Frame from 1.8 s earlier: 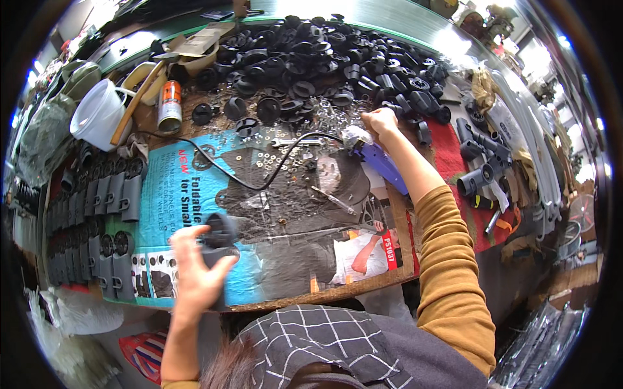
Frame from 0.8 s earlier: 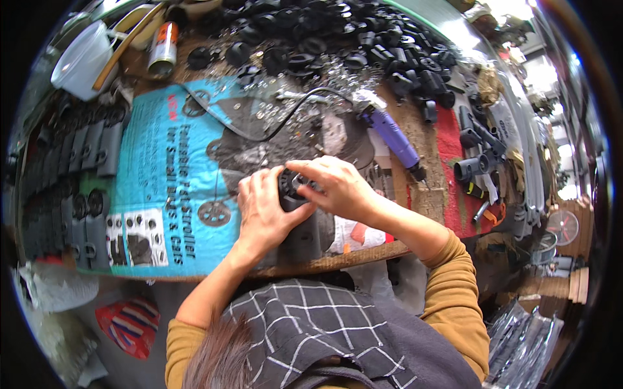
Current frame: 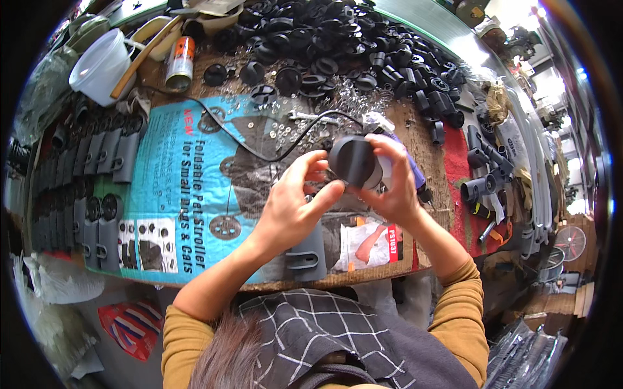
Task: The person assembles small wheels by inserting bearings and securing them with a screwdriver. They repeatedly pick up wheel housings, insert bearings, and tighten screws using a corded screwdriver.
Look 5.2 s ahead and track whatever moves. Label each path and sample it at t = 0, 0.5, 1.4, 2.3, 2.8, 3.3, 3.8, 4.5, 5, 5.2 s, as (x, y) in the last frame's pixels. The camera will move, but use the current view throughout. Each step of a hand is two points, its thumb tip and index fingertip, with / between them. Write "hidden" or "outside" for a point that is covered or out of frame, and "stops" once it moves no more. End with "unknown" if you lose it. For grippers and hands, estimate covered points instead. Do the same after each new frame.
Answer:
dark gray wheel housing: (305, 243) (306, 233) (310, 243) (322, 245) (287, 210) (292, 243) (293, 242) (292, 242) (292, 245) (291, 247)
black round cap with tube socket: (353, 161) (353, 203) (309, 205) (322, 224) hidden hidden hidden hidden hidden hidden
left hand: (337, 185)/(322, 159) (312, 223)/(292, 178) (304, 219)/(291, 201) (340, 259)/(311, 216) (301, 209)/(275, 173) (306, 213)/(289, 183) stops
right hand: (350, 186)/(374, 140) (356, 217)/(362, 200) (316, 218)/(306, 194) (322, 260)/(321, 230) (295, 224)/(289, 210) (296, 139)/(301, 135) (298, 192)/(300, 192) (294, 195)/(298, 195) (287, 210)/(288, 204) (287, 209)/(285, 201)

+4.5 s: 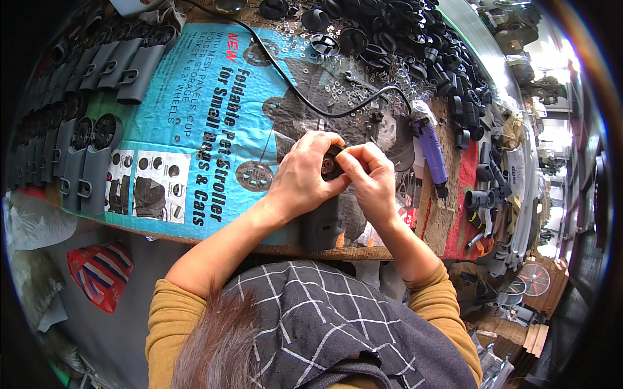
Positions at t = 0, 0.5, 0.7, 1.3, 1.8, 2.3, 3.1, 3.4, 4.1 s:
purple corded electric screwdriver: (431, 151) (431, 151) (431, 151) (431, 151) (431, 151) (431, 151) (425, 137) (443, 135) (480, 170)
left hand: (344, 176)/(337, 140) (340, 177)/(339, 139) (341, 176)/(338, 139) (342, 183)/(338, 140) (349, 185)/(338, 141) (347, 176)/(336, 141) (340, 173)/(337, 163) stops
right hand: (339, 157)/(340, 158) (328, 171)/(331, 165) (328, 170)/(329, 161) (337, 173)/(341, 165) (355, 151)/(362, 150) (335, 107)/(334, 101) (413, 139)/(433, 123) (431, 147)/(450, 134) (511, 182)/(473, 138)

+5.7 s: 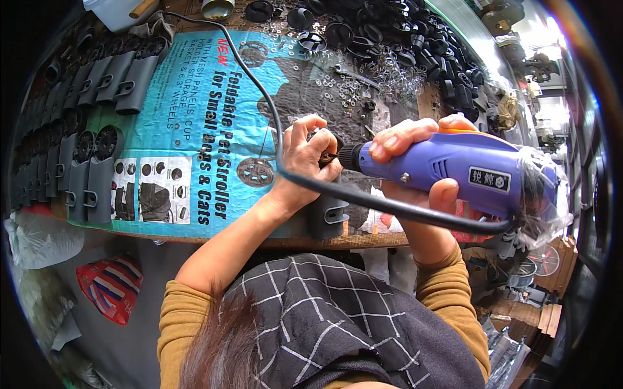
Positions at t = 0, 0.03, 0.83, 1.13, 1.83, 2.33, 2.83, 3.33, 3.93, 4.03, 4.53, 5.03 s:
purple corded electric screwdriver: (450, 167) (450, 167) (433, 149) (445, 120) (421, 125) stops
dark gray wheel housing: (327, 202) (327, 206) (323, 196) (323, 196) (373, 147) hidden hidden hidden hidden hidden hidden hidden
dark gray wheel housing: (137, 79) (137, 79) (137, 79) (137, 79) (137, 79) (137, 79) (139, 86) (326, 178) (333, 181) stops
small metal coil spring: hidden hidden hidden hidden hidden hidden hidden hidden (313, 58) (312, 62) (308, 61) (330, 83)
left hand: (337, 165)/(331, 150) (336, 166)/(331, 150) (330, 154)/(334, 130) (335, 155)/(332, 130) (375, 102)/(371, 85) (286, 101)/(283, 84) (154, 78)/(134, 58) (345, 184)/(327, 125) (311, 67)/(305, 53) (305, 66)/(303, 55) (293, 47)/(297, 53) (317, 74)/(324, 84)
right hand: (451, 187)/(432, 109) (449, 188)/(431, 110) (416, 169)/(373, 108) (422, 123)/(407, 77) (374, 155)/(367, 145) (465, 125)/(467, 128) (435, 93)/(440, 89) (373, 94)/(379, 95) (320, 60)/(328, 60) (318, 64)/(328, 64) (320, 69)/(327, 64) (342, 85)/(346, 70)

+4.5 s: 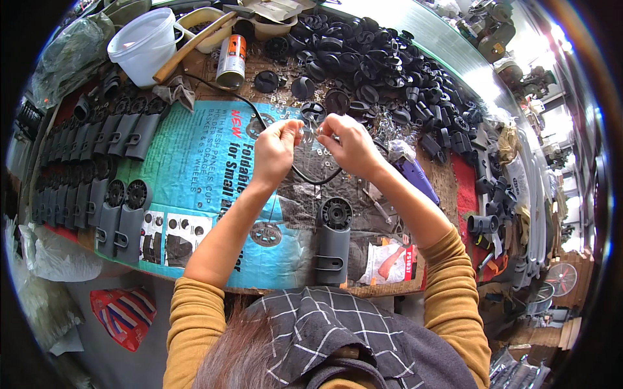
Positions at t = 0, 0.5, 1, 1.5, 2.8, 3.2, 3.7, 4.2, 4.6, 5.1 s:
dark gray wheel housing: (333, 240) (333, 240) (330, 244) (330, 247) (332, 251) (333, 254) (338, 253) (351, 257) (333, 230) (322, 251)
black round cap with tube socket: hidden hidden (431, 152) (431, 146) (356, 220) (339, 220) (357, 224) (370, 252) (345, 229) hidden
small metal coil spring: (310, 131) (327, 154) (335, 214) (333, 219) hidden hidden hidden hidden hidden hidden
left hand: (295, 121)/(300, 124) (315, 149)/(323, 155) (334, 241)/(321, 193) (334, 249)/(319, 202) (333, 243)/(322, 197) (328, 232)/(322, 207) (348, 210)/(336, 219) (370, 269)/(341, 231) (334, 244)/(336, 198) (334, 227)/(322, 199)
right hand: (320, 140)/(326, 134) (336, 158)/(339, 144) (342, 218)/(338, 205) (427, 151)/(436, 143) (359, 227)/(366, 208) (346, 231)/(339, 208) (345, 232)/(355, 201) (349, 270)/(347, 239) (339, 239)/(347, 216) (345, 177)/(346, 175)

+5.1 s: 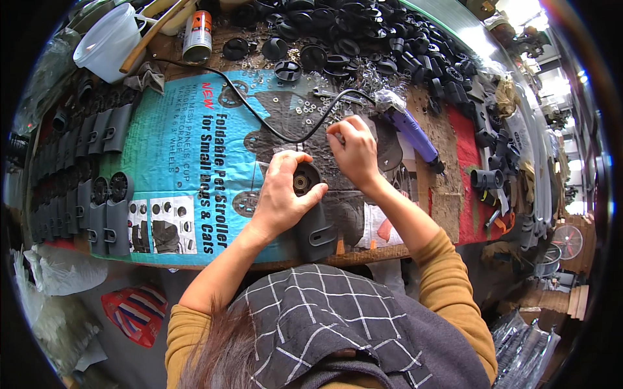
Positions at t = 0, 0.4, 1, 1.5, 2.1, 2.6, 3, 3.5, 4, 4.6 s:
purple corded electric screwdriver: (413, 134) (413, 134) (413, 134) (413, 134) (413, 134) (404, 125) (438, 124) (454, 165) (451, 162) (448, 161)
dark gray wheel housing: (312, 216) (312, 217) (311, 215) (311, 214) (328, 211) stops
left hand: (323, 189)/(307, 160) (323, 189)/(308, 161) (324, 190)/(306, 157) (324, 191)/(299, 158) (344, 185)/(326, 153) (339, 182)/(333, 176) stops
right hand: (330, 135)/(332, 132) (321, 129)/(324, 126) (323, 133)/(328, 132) (323, 165)/(323, 163) (337, 121)/(343, 119) (396, 132)/(414, 116) (419, 138)/(435, 117) (490, 180)/(450, 124) (478, 174)/(443, 118) (456, 176)/(425, 114)

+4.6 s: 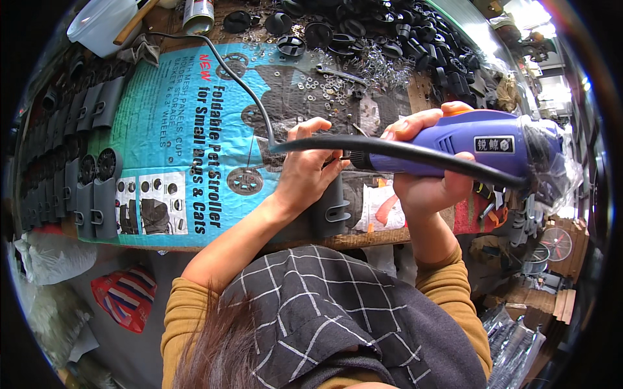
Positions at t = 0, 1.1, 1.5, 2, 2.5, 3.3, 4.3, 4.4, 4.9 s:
purple corded electric screwdriver: (462, 146) (428, 153) (456, 129) (417, 116) stops
dark gray wheel housing: (329, 194) (331, 191) (328, 192) (333, 190) (511, 134) hidden hidden hidden hidden
dark gray wheel housing: (104, 196) (104, 196) (104, 196) (104, 196) (104, 196) (114, 195) (330, 184) stops
left hand: (343, 163)/(338, 156) (331, 160)/(331, 131) (337, 154)/(330, 131) (338, 146)/(339, 130) (354, 115)/(338, 91) (122, 187)/(96, 175) (297, 81)/(295, 47) (297, 78)/(294, 58) (298, 69)/(289, 64)
right hand: (472, 161)/(440, 97) (438, 183)/(398, 98) (463, 138)/(432, 82) (411, 121)/(438, 110) (521, 138)/(508, 129) (442, 79)/(441, 71) (309, 76)/(312, 68) (306, 81)/(307, 71) (304, 86)/(304, 63)

